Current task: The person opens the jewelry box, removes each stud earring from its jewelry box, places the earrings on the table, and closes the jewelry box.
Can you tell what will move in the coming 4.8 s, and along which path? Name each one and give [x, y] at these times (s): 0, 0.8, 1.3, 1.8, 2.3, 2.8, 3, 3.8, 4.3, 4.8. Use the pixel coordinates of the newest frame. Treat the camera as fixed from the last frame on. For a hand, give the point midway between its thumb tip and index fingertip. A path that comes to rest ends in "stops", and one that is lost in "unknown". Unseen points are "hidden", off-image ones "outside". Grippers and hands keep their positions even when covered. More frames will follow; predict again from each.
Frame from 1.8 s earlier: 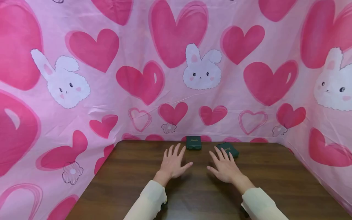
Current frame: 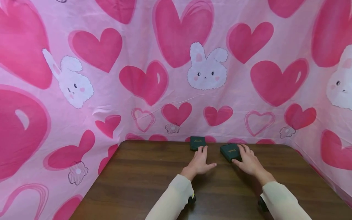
green jewelry box base: [229, 156] [232, 153] [235, 153] [236, 153] [235, 153] [233, 153] [233, 153] [232, 154] [231, 156] [227, 158]
green jewelry box lid with gold lettering: [232, 151] [232, 149] [233, 149] [233, 149] [233, 149] [231, 149] [231, 149] [230, 150] [228, 151] [223, 152]
left hand: [212, 156] [225, 154] [230, 152] [231, 151] [231, 155] [229, 154] [228, 154] [226, 154] [223, 154] [218, 154]

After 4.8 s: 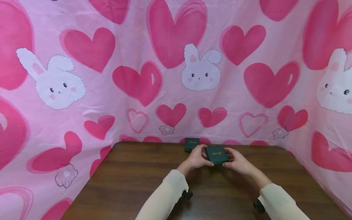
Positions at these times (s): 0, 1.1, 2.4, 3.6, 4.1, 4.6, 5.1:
green jewelry box base: [217, 159] [206, 164] [200, 171] [198, 176] [197, 176] [195, 177] [194, 176]
green jewelry box lid with gold lettering: [217, 154] [206, 158] [199, 165] [198, 171] [198, 171] stops
left hand: [211, 157] [200, 160] [193, 168] [192, 174] stops
right hand: [224, 158] [213, 163] [206, 171] [204, 174] [199, 173] [195, 175] [194, 175]

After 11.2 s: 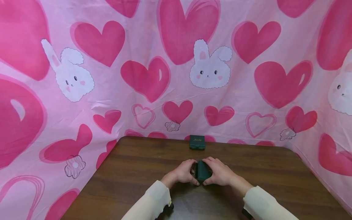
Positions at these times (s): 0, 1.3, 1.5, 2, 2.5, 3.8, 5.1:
green jewelry box lid with gold lettering: [204, 170] [210, 171] [211, 171] [211, 170] [213, 170] [216, 168] [229, 166]
right hand: [203, 174] [208, 175] [208, 175] [209, 175] [211, 174] [216, 172] [228, 170]

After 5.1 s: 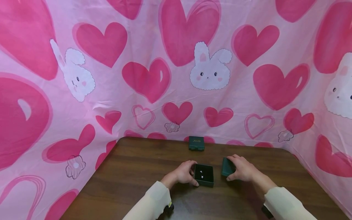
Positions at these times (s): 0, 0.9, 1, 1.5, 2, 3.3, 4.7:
green jewelry box lid with gold lettering: [228, 167] [237, 167] [238, 167] [238, 167] [239, 167] [238, 170] [243, 169]
right hand: [228, 171] [237, 170] [237, 170] [238, 169] [238, 169] [235, 173] [219, 172]

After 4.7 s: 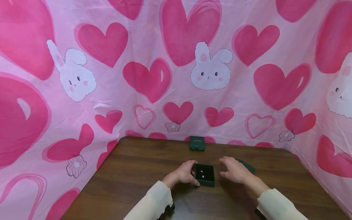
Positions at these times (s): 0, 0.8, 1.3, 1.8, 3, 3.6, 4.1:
right hand: [219, 172] [210, 173] [207, 175] [204, 178] stops

